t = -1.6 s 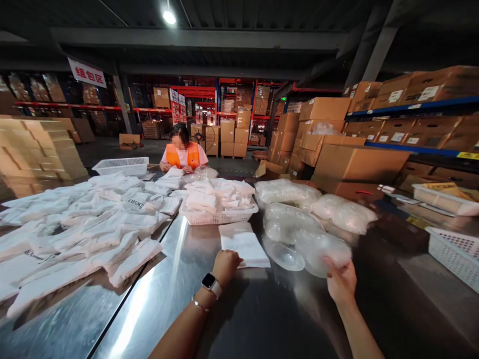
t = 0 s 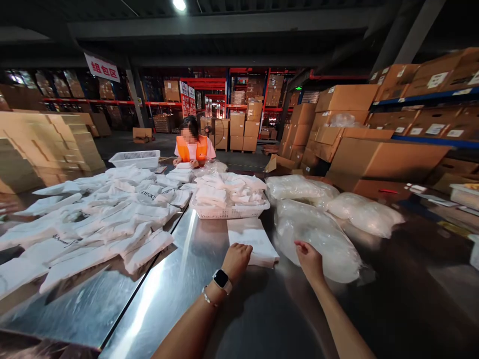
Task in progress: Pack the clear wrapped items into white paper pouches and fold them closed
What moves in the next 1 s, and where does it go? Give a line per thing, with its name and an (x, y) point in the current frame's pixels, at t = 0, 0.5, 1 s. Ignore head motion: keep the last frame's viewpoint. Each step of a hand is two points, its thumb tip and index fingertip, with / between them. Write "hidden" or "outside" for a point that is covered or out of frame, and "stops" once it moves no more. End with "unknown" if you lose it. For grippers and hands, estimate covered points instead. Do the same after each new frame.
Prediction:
white paper pouch: (254, 244) (271, 280) (277, 286)
clear round plastic item: (303, 249) (316, 245) (324, 307)
left hand: (248, 253)/(250, 255) (268, 302)/(265, 304) (277, 298)/(278, 301)
right hand: (297, 244)/(294, 243) (310, 246)/(310, 243) (320, 323)/(328, 308)

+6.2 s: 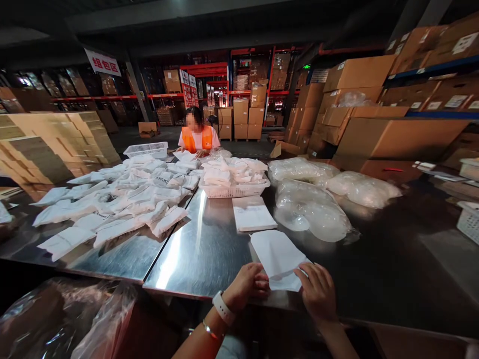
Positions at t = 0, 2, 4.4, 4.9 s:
white paper pouch: (278, 258) (274, 265) (265, 255) (218, 216)
right hand: (306, 276)/(292, 270) (308, 279)/(299, 261) unknown

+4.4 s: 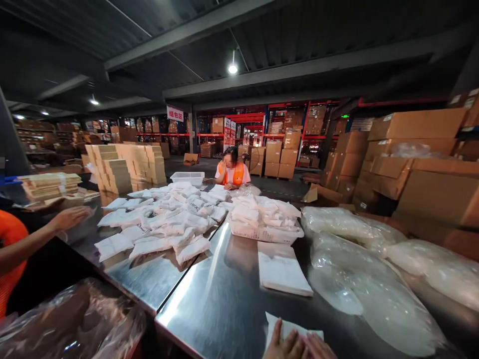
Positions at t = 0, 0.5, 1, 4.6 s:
white paper pouch: (293, 335) (241, 259) hidden hidden
white paper pouch: hidden hidden (285, 273) (236, 293)
left hand: outside/(311, 354) (222, 276)/(232, 267) (275, 282)/(274, 282) (232, 319)/(237, 326)

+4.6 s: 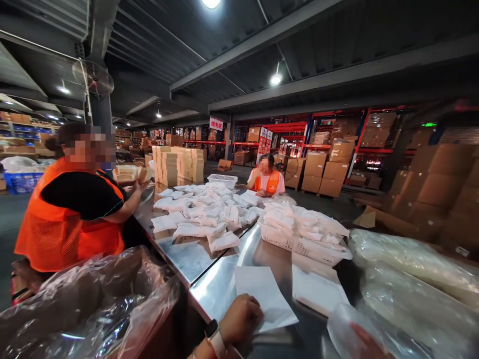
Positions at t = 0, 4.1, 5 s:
white paper pouch: (263, 296) (286, 327) (289, 344)
left hand: (258, 320)/(263, 329) (260, 349)/(263, 325) (259, 357)/(252, 321)

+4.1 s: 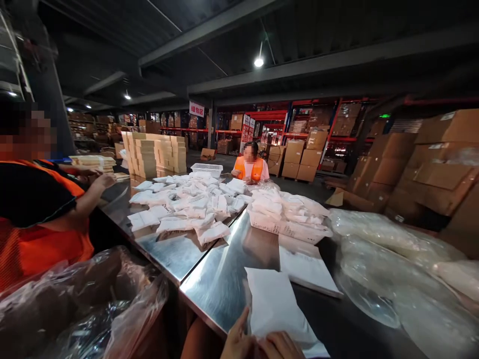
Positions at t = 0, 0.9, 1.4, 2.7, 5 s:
white paper pouch: (278, 308) (283, 324) (284, 329) (292, 351) hidden
left hand: (256, 333)/(256, 309) (255, 342)/(246, 308) (259, 326)/(281, 322) outside unknown

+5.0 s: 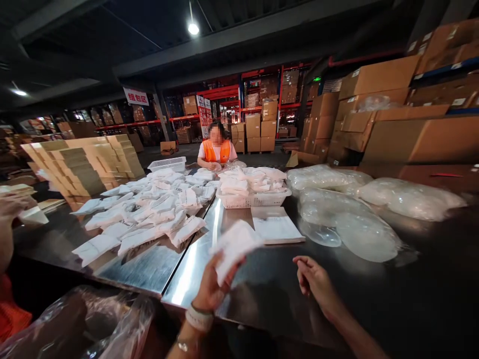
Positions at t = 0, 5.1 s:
white paper pouch: (277, 228) (277, 294)

